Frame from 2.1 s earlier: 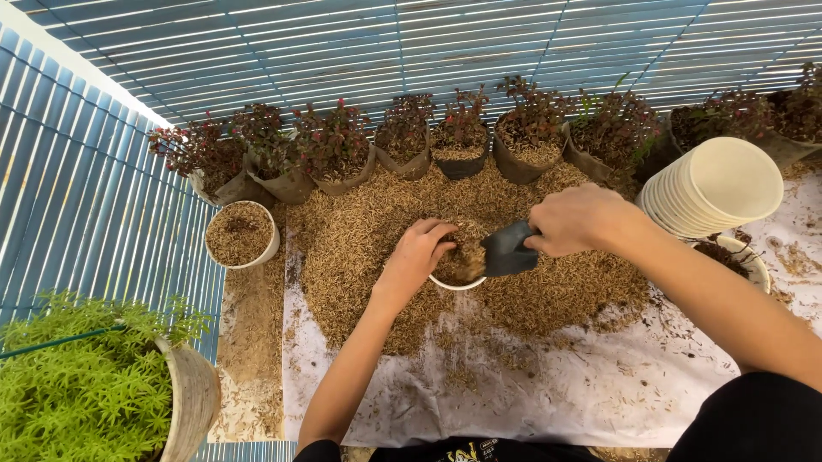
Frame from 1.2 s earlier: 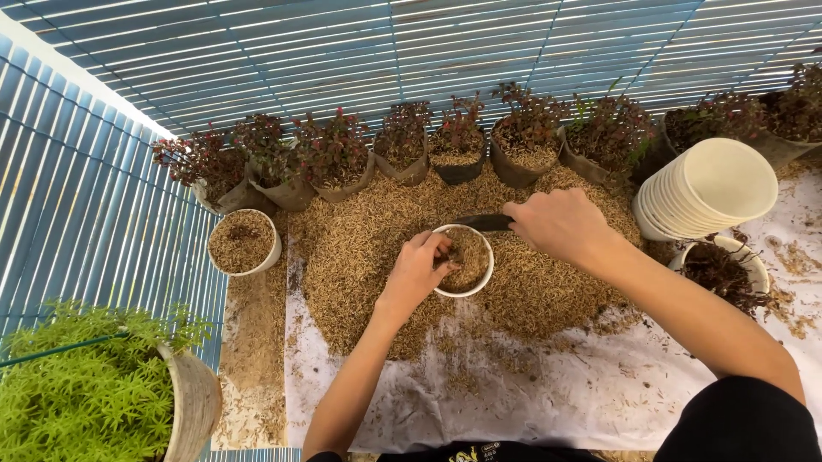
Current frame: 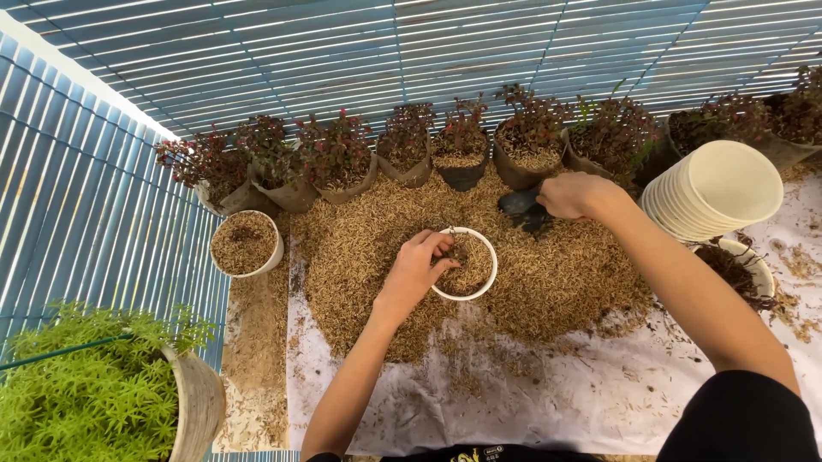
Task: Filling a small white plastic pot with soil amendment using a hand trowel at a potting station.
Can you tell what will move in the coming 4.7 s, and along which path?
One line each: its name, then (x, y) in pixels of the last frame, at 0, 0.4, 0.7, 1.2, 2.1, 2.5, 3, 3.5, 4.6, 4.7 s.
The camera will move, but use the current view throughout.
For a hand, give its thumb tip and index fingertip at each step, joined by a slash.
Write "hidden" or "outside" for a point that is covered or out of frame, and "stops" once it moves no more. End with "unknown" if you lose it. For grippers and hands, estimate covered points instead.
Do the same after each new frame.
black hand trowel: (524, 205) (499, 210) (521, 199) (538, 246) (506, 288) (520, 261) (494, 227) (486, 243) (486, 224) (510, 226)
small white plastic pot with a seedling: (462, 263) (462, 263) (462, 263) (458, 262) (459, 282) stops
left hand: (455, 261)/(452, 243) (449, 273)/(442, 255) (451, 273)/(439, 245) (455, 266)/(463, 226) (430, 288)/(433, 261) (454, 331)/(441, 255) (451, 316)/(434, 235) (467, 323)/(431, 235) (443, 253)/(462, 234) (443, 255)/(462, 239)
right hand: (542, 198)/(552, 207) (507, 205)/(508, 207) (538, 196)/(541, 206) (555, 233)/(563, 255) (521, 271)/(538, 287) (537, 245)/(555, 249) (525, 228)/(529, 211) (517, 255)/(510, 248) (470, 226)/(463, 238) (484, 229)/(476, 237)

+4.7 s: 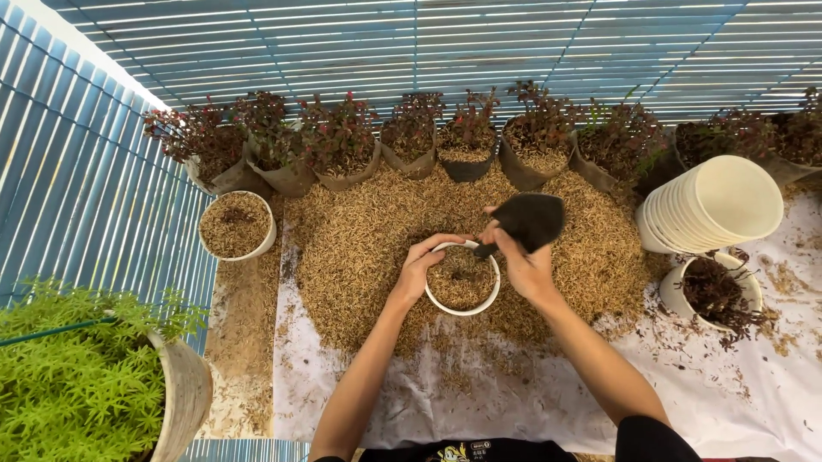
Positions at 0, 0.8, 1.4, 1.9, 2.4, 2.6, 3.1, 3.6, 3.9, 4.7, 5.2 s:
black hand trowel: (520, 226) (548, 267) (514, 301) (497, 312) (466, 287) (458, 270) (470, 222) (476, 228) (482, 227) (520, 242) (497, 237)
left hand: (445, 249)/(466, 235) (446, 245)/(455, 247) (446, 247)/(457, 246) (444, 246)/(455, 246) (435, 237)/(463, 248) (437, 233)/(466, 243) (434, 229)/(461, 234) (438, 228)/(462, 229) (441, 234)/(467, 234) (450, 254)/(471, 237) (448, 243)/(471, 236)
right hand: (494, 227)/(484, 235) (516, 263)/(503, 265) (486, 293)/(470, 283) (480, 301)/(467, 296) (455, 283)/(438, 276) (446, 271)/(434, 263) (451, 223)/(455, 235) (461, 224)/(453, 233) (470, 221)/(464, 232) (499, 228)/(509, 256) (480, 226)/(481, 244)

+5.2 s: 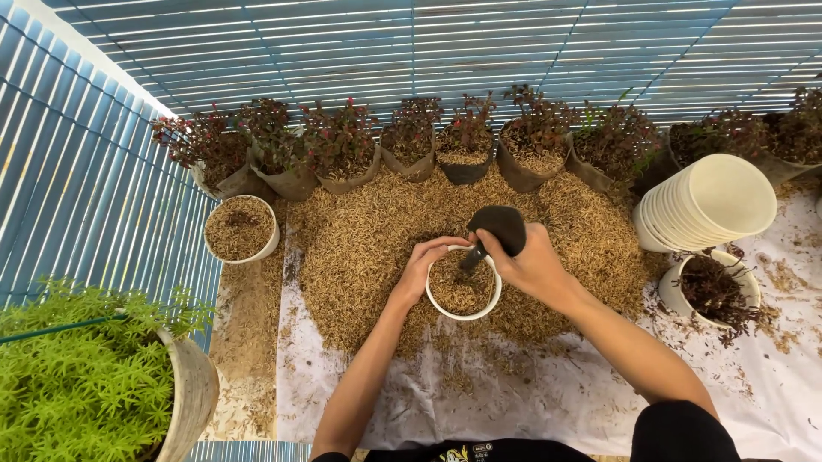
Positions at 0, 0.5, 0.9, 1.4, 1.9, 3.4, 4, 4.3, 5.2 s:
black hand trowel: (495, 235) (466, 240) (451, 258) (452, 292) (492, 313) (532, 280) (526, 260) (536, 260) (529, 268)
right hand: (478, 225)/(480, 242) (453, 237)/(446, 244) (441, 258)/(433, 260) (444, 288)/(424, 280) (480, 309)/(462, 301) (512, 280)/(494, 277) (505, 257)/(488, 262) (519, 255)/(503, 264) (516, 260)/(501, 261)

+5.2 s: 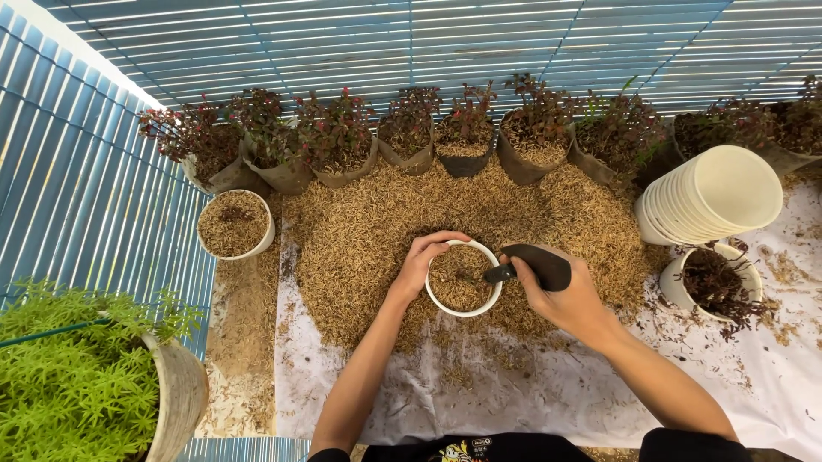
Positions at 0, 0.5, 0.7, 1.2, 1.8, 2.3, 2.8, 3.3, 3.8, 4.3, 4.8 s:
black hand trowel: (530, 267) (523, 258) (519, 240) (490, 222) (467, 241) (451, 273) (462, 308) (497, 319) (533, 293) (528, 260) (517, 248)
left hand: (447, 242)/(469, 235) (448, 242)/(470, 235) (449, 241)/(470, 234) (448, 242)/(469, 230) (433, 243)/(448, 246) (450, 248)/(474, 237) stops
right hand: (517, 258)/(502, 259) (511, 252)/(499, 255) (506, 239)/(493, 244) (475, 213)/(479, 232) (453, 239)/(437, 236) (438, 271)/(424, 267) (455, 304)/(432, 301) (496, 312)/(466, 307) (518, 290)/(498, 283) (513, 259)/(497, 262) (503, 243)/(491, 251)

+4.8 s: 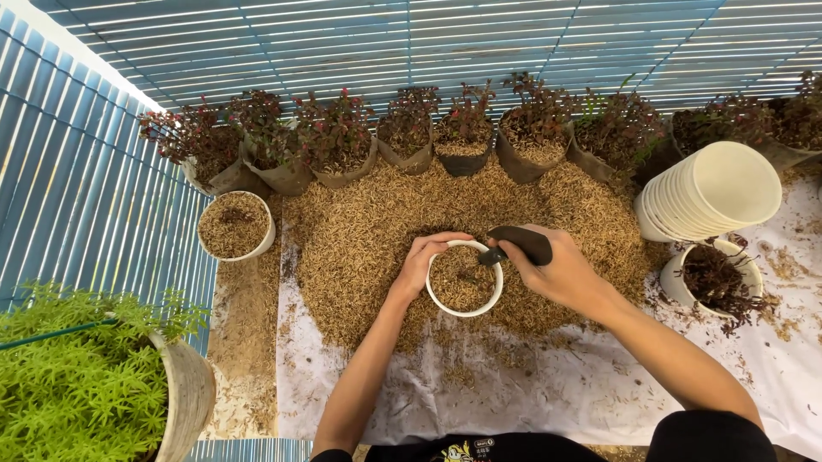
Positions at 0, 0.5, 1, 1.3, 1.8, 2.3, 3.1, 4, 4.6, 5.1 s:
black hand trowel: (518, 245) (488, 224) (464, 243) (463, 244) (497, 236) (466, 246) (473, 315) (531, 299) (527, 263) (512, 242)
left hand: (446, 243)/(471, 232) (446, 241)/(470, 230) (438, 245)/(450, 241) (440, 242)/(449, 240) (448, 239)/(473, 229) (440, 244)/(456, 245) (446, 241)/(472, 233) stops
right hand: (503, 240)/(491, 249) (478, 220)/(467, 223) (457, 243)/(443, 237) (454, 245)/(440, 241) (484, 237)/(473, 244) (457, 249)/(448, 254) (477, 313)/(448, 305) (522, 295)/(505, 289) (513, 265)/(498, 266) (492, 240)/(485, 251)

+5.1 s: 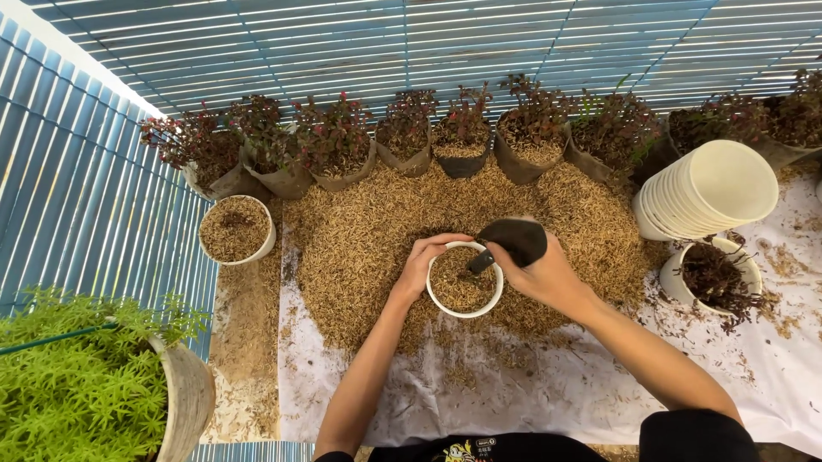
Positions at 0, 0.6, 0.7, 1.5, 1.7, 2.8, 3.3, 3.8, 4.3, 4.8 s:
black hand trowel: (510, 243) (481, 195) (491, 205) (493, 198) (498, 196) (526, 247) (524, 242) (523, 250) (523, 243) (501, 236)
left hand: (446, 244)/(471, 233) (446, 252)/(469, 235) (445, 254)/(468, 236) (446, 253)/(468, 236) (447, 253)/(468, 235) (439, 244)/(475, 243) (430, 249)/(458, 246) (444, 266)/(472, 249) (456, 290)/(473, 245) (484, 325)/(447, 235)
right hand: (490, 240)/(483, 251) (520, 197)/(499, 196) (527, 203)/(509, 205) (490, 210)/(503, 216) (502, 202)/(509, 206) (548, 240)/(549, 243) (548, 233)/(554, 233) (550, 240)/(574, 249) (554, 239)/(565, 231) (534, 248)/(541, 244)

